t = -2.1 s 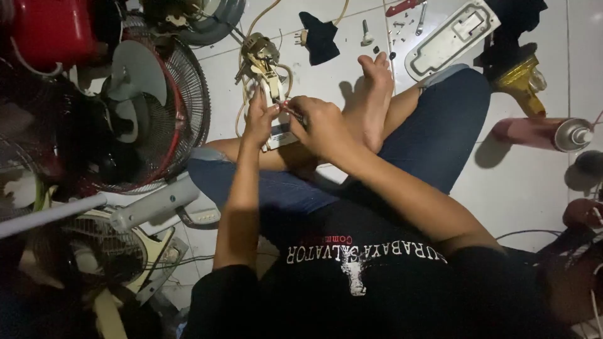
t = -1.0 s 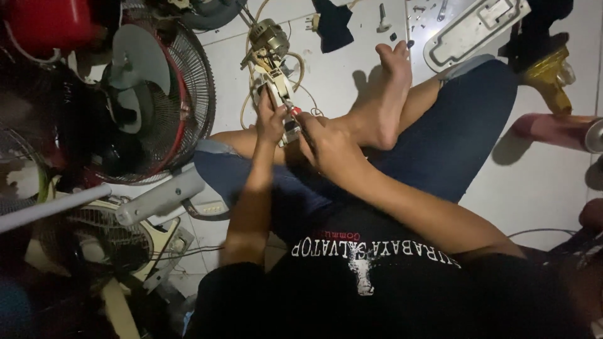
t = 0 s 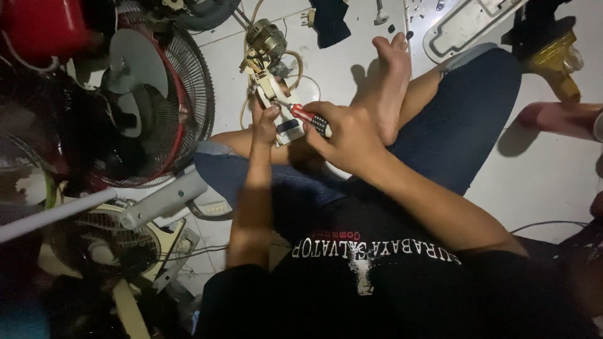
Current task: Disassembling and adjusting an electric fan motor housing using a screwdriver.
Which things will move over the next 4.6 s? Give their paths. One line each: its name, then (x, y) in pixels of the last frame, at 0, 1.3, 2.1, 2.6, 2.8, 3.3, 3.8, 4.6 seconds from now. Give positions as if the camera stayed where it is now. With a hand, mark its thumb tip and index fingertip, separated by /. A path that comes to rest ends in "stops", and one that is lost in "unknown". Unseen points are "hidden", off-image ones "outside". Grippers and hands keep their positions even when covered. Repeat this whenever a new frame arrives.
red-handled screwdriver: (305, 115) (303, 118) (305, 119) (306, 122) (306, 124) (306, 123) (348, 85) hidden
left hand: (281, 108)/(280, 85) (286, 102)/(289, 88) (289, 101)/(288, 85) (282, 101)/(288, 93) (287, 104)/(294, 98) (289, 102)/(294, 90) (281, 103)/(290, 93) (276, 96)/(278, 80)
right hand: (308, 128)/(307, 110) (317, 138)/(305, 116) (316, 141)/(307, 119) (316, 144)/(307, 117) (318, 141)/(309, 117) (316, 139)/(308, 116) (368, 106)/(354, 77) (409, 87)/(408, 63)

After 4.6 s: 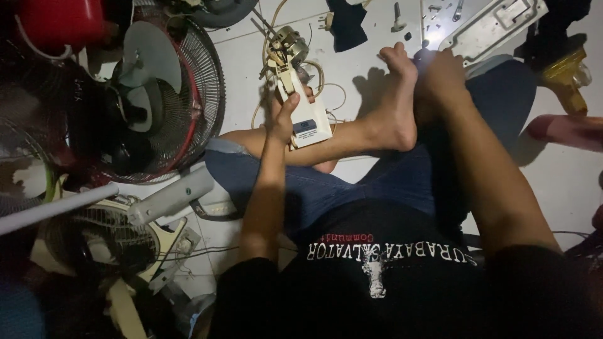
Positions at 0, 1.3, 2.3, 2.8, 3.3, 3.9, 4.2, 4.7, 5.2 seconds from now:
white plastic fan stand housing: (304, 115) (319, 121) (324, 123) (325, 122) stops
cream plastic neck joint: (285, 74) (304, 79) (308, 71) (307, 68) (305, 66) (304, 64) (303, 63) (309, 69) (309, 66)
left hand: (296, 97)/(299, 81) (310, 95)/(308, 90) (318, 103)/(310, 113) (316, 102)/(313, 111) (315, 103)/(318, 106) (322, 105)/(322, 92) (322, 107)/(319, 95) (337, 103)/(323, 95) (336, 106)/(316, 94)
right hand: (423, 96)/(423, 73) (308, 94)/(314, 70) (305, 76)/(307, 51) (307, 77)/(307, 50) (304, 77)/(301, 50) (298, 69)/(304, 52) (299, 69)/(304, 48) (308, 59)/(307, 56) (300, 67)/(309, 53)

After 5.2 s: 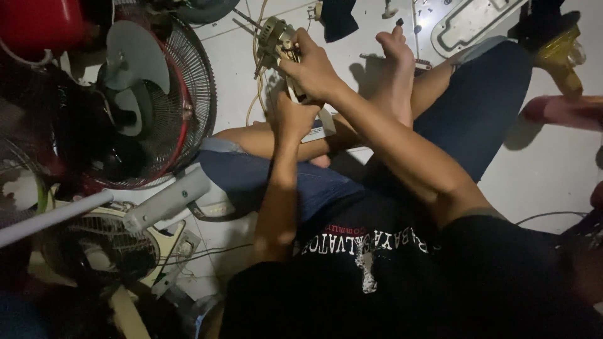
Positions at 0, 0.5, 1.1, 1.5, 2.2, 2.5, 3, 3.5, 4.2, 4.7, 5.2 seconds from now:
white plastic fan stand housing: (314, 115) (309, 118) (301, 115) (297, 117) (298, 116) (293, 120) (285, 112) (269, 99) stops
metal fan motor: (274, 36) (275, 46) (275, 44) (273, 45) (275, 48) (275, 53) (279, 50) (285, 41) stops
cream plastic neck joint: (293, 63) (292, 78) (288, 64) (288, 61) (289, 59) (291, 54) (313, 55) (331, 60) (330, 62) (326, 57) (328, 57)
thin electrical wires: hidden hidden hidden hidden hidden hidden (299, 17) (322, 30) (323, 38) (324, 34) (328, 33)
left hand: (323, 103)/(302, 91) (316, 102)/(304, 102) (308, 94)/(288, 84) (308, 97)/(290, 86) (306, 96)/(295, 80) (305, 97)/(301, 92) (305, 94)/(289, 89) (310, 84)/(301, 83) (315, 91)/(304, 84) (319, 87)/(302, 71) (323, 87)/(305, 68)
right hand: (285, 65)/(293, 50) (283, 67)/(282, 79) (281, 59)/(285, 56) (287, 64)/(285, 62) (287, 60)/(281, 46) (291, 65)/(287, 33) (306, 44)/(297, 48) (316, 53)/(320, 53) (324, 57)/(323, 52) (315, 54)/(320, 56) (317, 51)/(319, 52)

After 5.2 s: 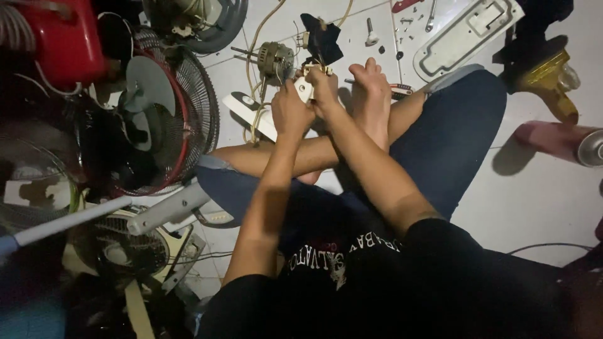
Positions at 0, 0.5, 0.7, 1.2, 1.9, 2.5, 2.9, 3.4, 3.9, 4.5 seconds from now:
white plastic fan stand housing: (261, 116) (259, 115) (257, 114) (262, 118) (258, 118) (267, 124) (266, 121) (260, 117) (273, 134) (258, 120)
cream plastic neck joint: (316, 74) (314, 76) (313, 73) (313, 76) (307, 65) (311, 65) (315, 70) (307, 72) (308, 74) (323, 108)
thin electrical wires: (315, 53) (324, 53) (323, 52) (325, 55) (305, 36) (305, 31) (308, 42) (305, 41) (304, 43) (325, 76)
left hand: (311, 102)/(293, 85) (310, 103)/(291, 81) (306, 103)/(292, 80) (309, 104)/(292, 86) (304, 102)/(278, 87) (282, 120)/(282, 100) (283, 113)/(277, 90) (296, 118)/(289, 83) (292, 124)/(289, 91) (285, 144)/(303, 114)
right hand: (304, 70)/(307, 70) (309, 78)/(306, 75) (314, 81)/(302, 72) (308, 76)/(307, 70) (309, 52)/(304, 60) (316, 53)/(306, 61) (320, 57)/(307, 69) (310, 67)/(301, 53) (317, 75)/(299, 53) (317, 112)/(317, 98)

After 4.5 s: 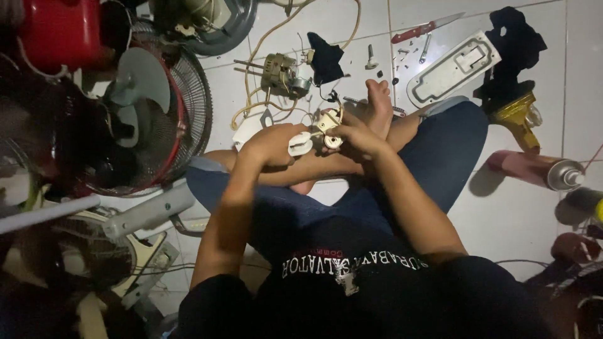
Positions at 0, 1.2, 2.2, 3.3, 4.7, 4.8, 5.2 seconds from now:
white plastic fan stand housing: (262, 134) (262, 131) (262, 135) (294, 140) stops
cream plastic neck joint: (329, 128) (310, 129) (318, 125) (319, 114) stops
thin electrical wires: (334, 98) (330, 95) (338, 95) (328, 84) (325, 91) stops
left hand: (290, 160)/(308, 132) (311, 152)/(305, 128) (303, 153)/(307, 130) (316, 92)/(323, 81) (319, 88)/(322, 86) (320, 90)/(320, 88) (321, 94)/(323, 90)
right hand: (323, 132)/(323, 118) (325, 135)/(325, 117) (327, 149)/(324, 120) (333, 111)/(334, 97) (329, 99)/(328, 93) stops

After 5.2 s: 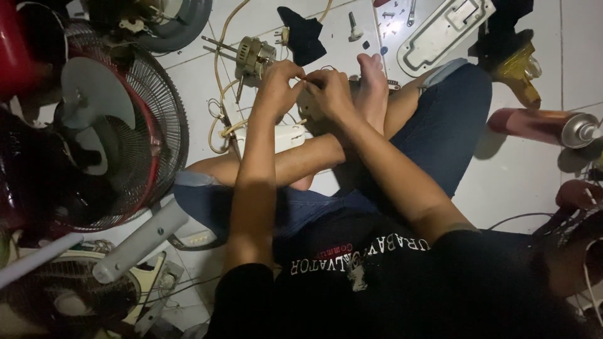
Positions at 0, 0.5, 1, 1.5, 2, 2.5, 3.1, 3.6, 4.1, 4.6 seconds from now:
left hand: (301, 85)/(302, 80) (298, 80)/(302, 78) (296, 80)/(300, 77) (296, 81)/(299, 75) (292, 72)/(295, 68) (292, 72)/(295, 69) (290, 75)/(296, 68) stops
right hand: (308, 87)/(307, 81) (310, 87)/(306, 80) (313, 88)/(306, 82) (311, 82)/(308, 79) (339, 79)/(331, 52) (336, 63)/(337, 42) (310, 68)/(301, 61) (309, 67)/(301, 63) (307, 75)/(305, 64) (305, 77)/(304, 73)

